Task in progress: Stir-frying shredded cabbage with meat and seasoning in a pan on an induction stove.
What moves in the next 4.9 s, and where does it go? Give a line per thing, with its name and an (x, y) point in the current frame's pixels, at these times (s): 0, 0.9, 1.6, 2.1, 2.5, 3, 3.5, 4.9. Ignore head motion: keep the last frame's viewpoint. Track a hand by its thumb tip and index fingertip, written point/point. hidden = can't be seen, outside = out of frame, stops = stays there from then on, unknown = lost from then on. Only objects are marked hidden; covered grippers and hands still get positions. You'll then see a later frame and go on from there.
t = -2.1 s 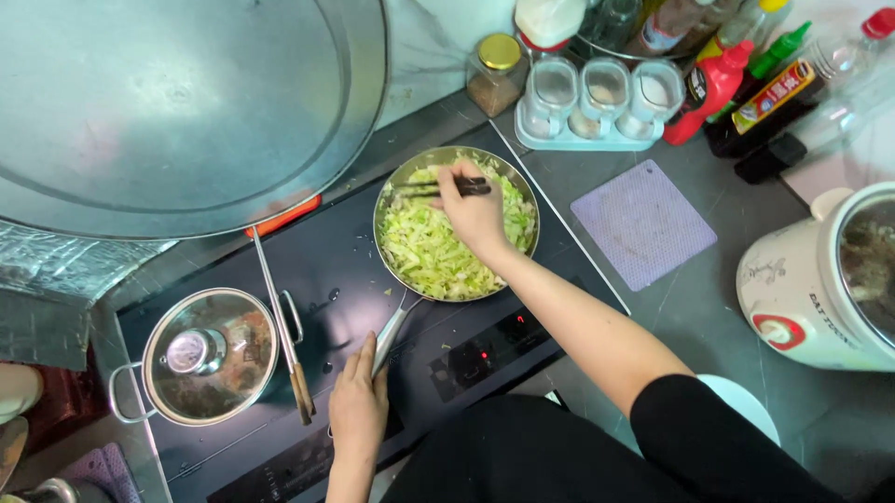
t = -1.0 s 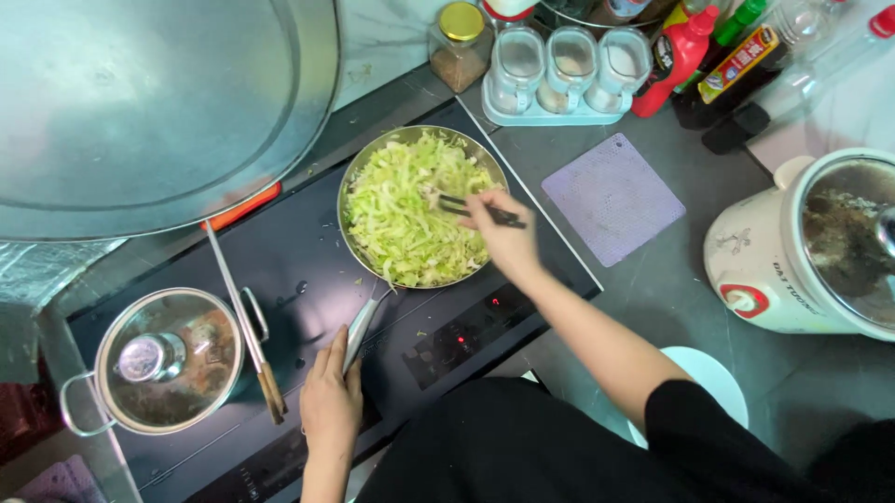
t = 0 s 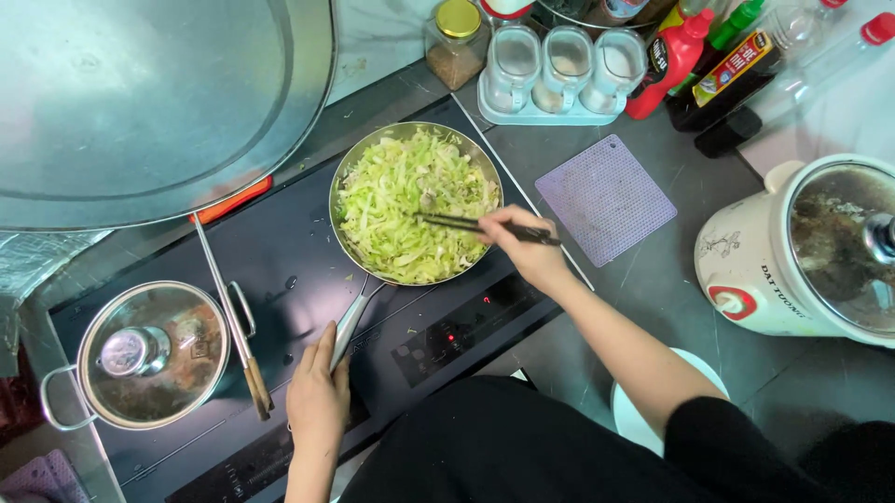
black chopsticks: (487, 228) (446, 313) stops
clear flip-lid container of beige seasoning: (562, 68) (562, 68) (576, 69) (479, 286) (375, 306) (366, 288) (324, 281) (338, 270)
small pale blue seasoning spoon: hidden hidden hidden (479, 290) (408, 275) (397, 260) (416, 151) (369, 258)
left hand: (346, 358)/(331, 322) (499, 176)/(495, 211) (562, 122)/(569, 133) (451, 356)/(460, 338) (381, 365)/(380, 344) (380, 339)/(378, 330) (341, 333)/(346, 325) (359, 325)/(354, 318)
right hand: (491, 222)/(486, 221) (598, 201)/(595, 187) (644, 147)/(635, 142) (501, 329)/(486, 319) (411, 279)/(435, 272) (405, 245)/(422, 254) (422, 151)/(445, 153) (370, 257)/(385, 268)

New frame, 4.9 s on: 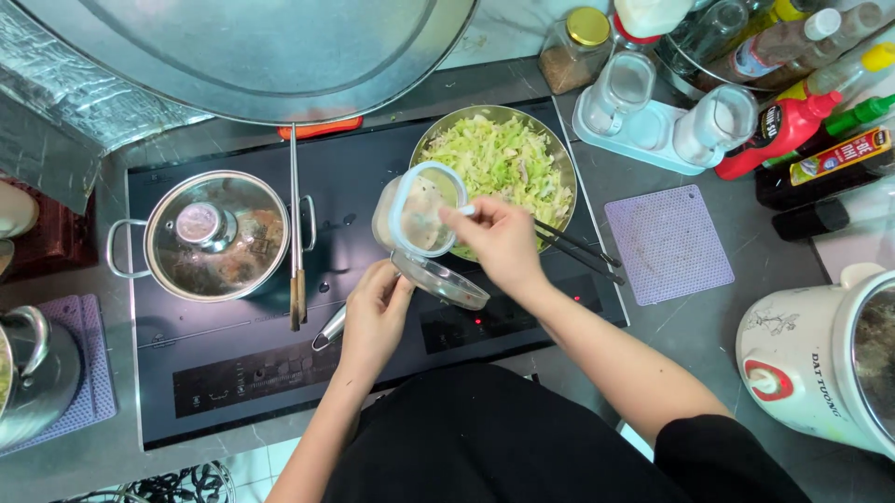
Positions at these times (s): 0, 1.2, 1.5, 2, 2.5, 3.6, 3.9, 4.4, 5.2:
clear flip-lid container of beige seasoning: (421, 214) (393, 213) (392, 218) (386, 219) (381, 223) (437, 225) (438, 225) (431, 224) (562, 184)
small pale blue seasoning spoon: (445, 215) (578, 161) (586, 140) (492, 208) (502, 209) (451, 236) (452, 241) (507, 176) (677, 89)
left hand: (411, 276)/(407, 269) (383, 269)/(385, 271) (381, 275)/(383, 277) (378, 276)/(384, 273) (377, 283)/(377, 280) (417, 292)/(417, 277) (420, 290)/(419, 276) (413, 287)/(412, 282) (473, 225)/(481, 235)
right hand: (447, 214)/(456, 230) (584, 158)/(599, 168) (597, 141)/(605, 158) (495, 218)/(509, 220) (507, 231)/(516, 228) (461, 242)/(471, 241) (458, 247)/(471, 250) (534, 188)/(536, 191) (625, 168)/(645, 136)

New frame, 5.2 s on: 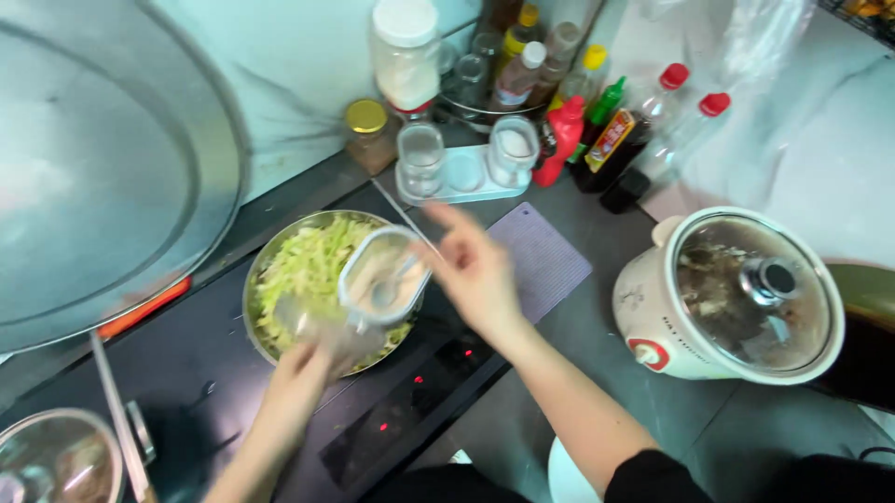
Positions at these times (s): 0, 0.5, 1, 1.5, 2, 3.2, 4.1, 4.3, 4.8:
clear flip-lid container of beige seasoning: (382, 277) (468, 147) stops
clear flip-lid container of white seasoning: (420, 158) (420, 158) (420, 158) (379, 163) (258, 277) (187, 340) (212, 330) (327, 303) (417, 152)
small pale blue plastic spoon: hidden hidden hidden (383, 161) hidden (304, 259) (306, 269) (331, 240) (382, 181)
left hand: (329, 342)/(348, 341) (466, 173)/(468, 179) (428, 163)/(433, 182) (367, 242)/(375, 233) (288, 365)/(281, 354) (224, 388)/(235, 383) (225, 394)/(236, 391) (299, 359)/(314, 364) (406, 161)/(424, 186)
right hand: (417, 250)/(422, 214) (557, 218)/(558, 200) (523, 214)/(518, 200) (506, 201)/(499, 189) (273, 317)/(297, 301) (315, 268)/(323, 268) (336, 289)/(334, 280) (358, 281)/(347, 270) (465, 117)/(471, 90)

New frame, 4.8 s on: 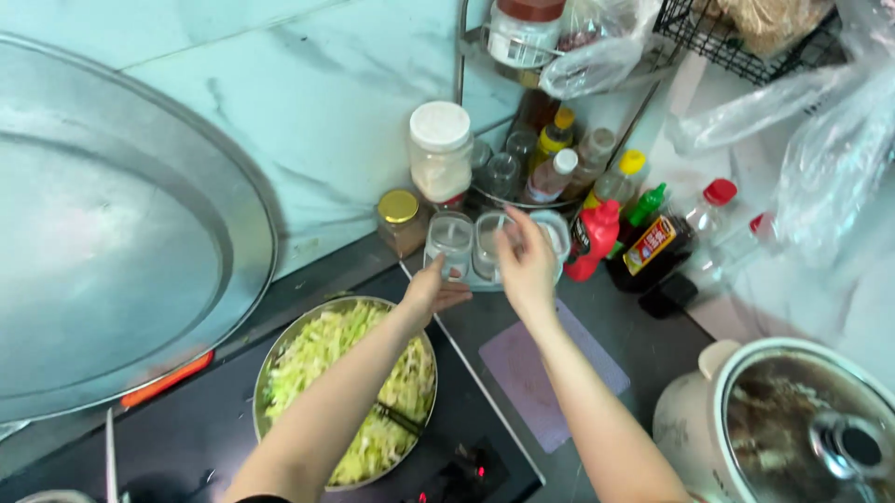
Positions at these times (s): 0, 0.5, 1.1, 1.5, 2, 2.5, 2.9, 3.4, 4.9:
large clear plastic jar: (441, 161) (437, 167) outside outside outside outside outside outside outside
white jar lid: (439, 126) (435, 123) outside outside outside outside outside outside outside
small pale blue plastic spoon: (410, 289) (455, 240) stops
left hand: (437, 253)/(453, 276) (435, 246)/(403, 219) outside/(391, 440) outside outside outside outside outside outside
right hand: (499, 234)/(508, 209) (417, 149)/(450, 85) outside outside outside outside outside outside (300, 490)/(295, 445)

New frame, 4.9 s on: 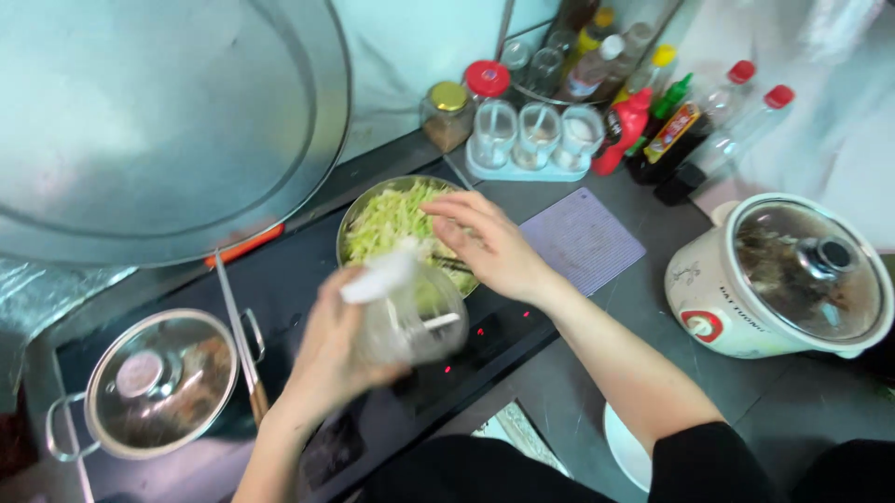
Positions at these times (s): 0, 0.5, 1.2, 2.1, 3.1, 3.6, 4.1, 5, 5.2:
black chopsticks: (459, 265) (459, 265) (459, 265) (508, 266) (451, 301) (466, 295) (529, 203) (510, 216) (511, 220)
large clear plastic jar: (408, 319) (521, 231) (512, 78) hidden hidden (479, 73) stops
white jar lid: (380, 275) (546, 207) (522, 37) hidden hidden hidden hidden hidden hidden
left hand: (401, 365)/(364, 271) (499, 290)/(480, 191) (521, 146)/(490, 67) (385, 370)/(346, 337) (382, 372)/(364, 340) (381, 370)/(364, 338) stops
right hand: (439, 230)/(425, 210) (547, 253)/(522, 195) (506, 54)/outside (518, 301)/(513, 261) (457, 309)/(443, 298) (472, 305)/(461, 296) (548, 198)/(542, 195) (522, 204)/(512, 206) (526, 206)/(521, 207)

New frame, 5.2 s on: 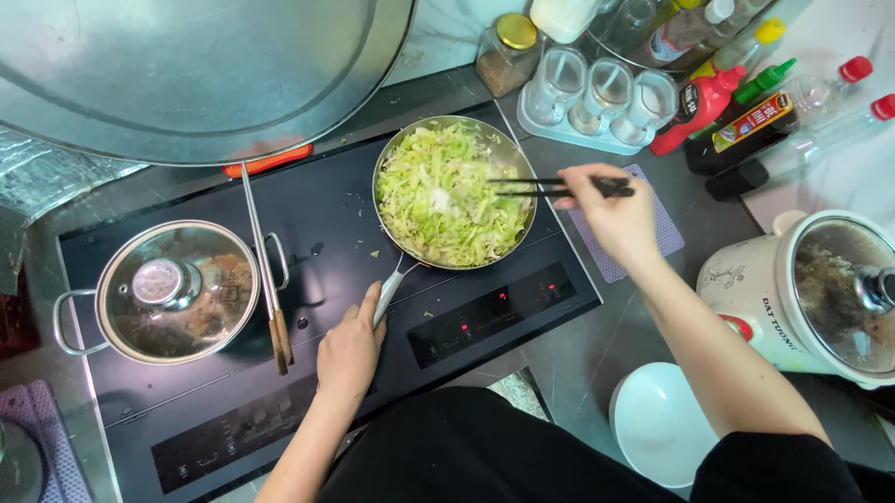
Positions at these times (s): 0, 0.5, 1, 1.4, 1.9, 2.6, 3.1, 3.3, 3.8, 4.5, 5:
black chopsticks: (559, 187) (532, 182) (513, 200) (580, 198) (547, 202) (432, 207) (515, 228) (603, 198) (545, 187) (437, 231) (453, 274)
right hand: (570, 175)/(561, 175) (549, 174)/(540, 175) (519, 196)/(511, 197) (596, 184)/(584, 189) (563, 196)/(554, 198) (442, 193)/(437, 202) (534, 221)/(526, 222) (625, 191)/(613, 192) (554, 176)/(544, 179) (442, 262)/(440, 261) (466, 278)/(464, 270)

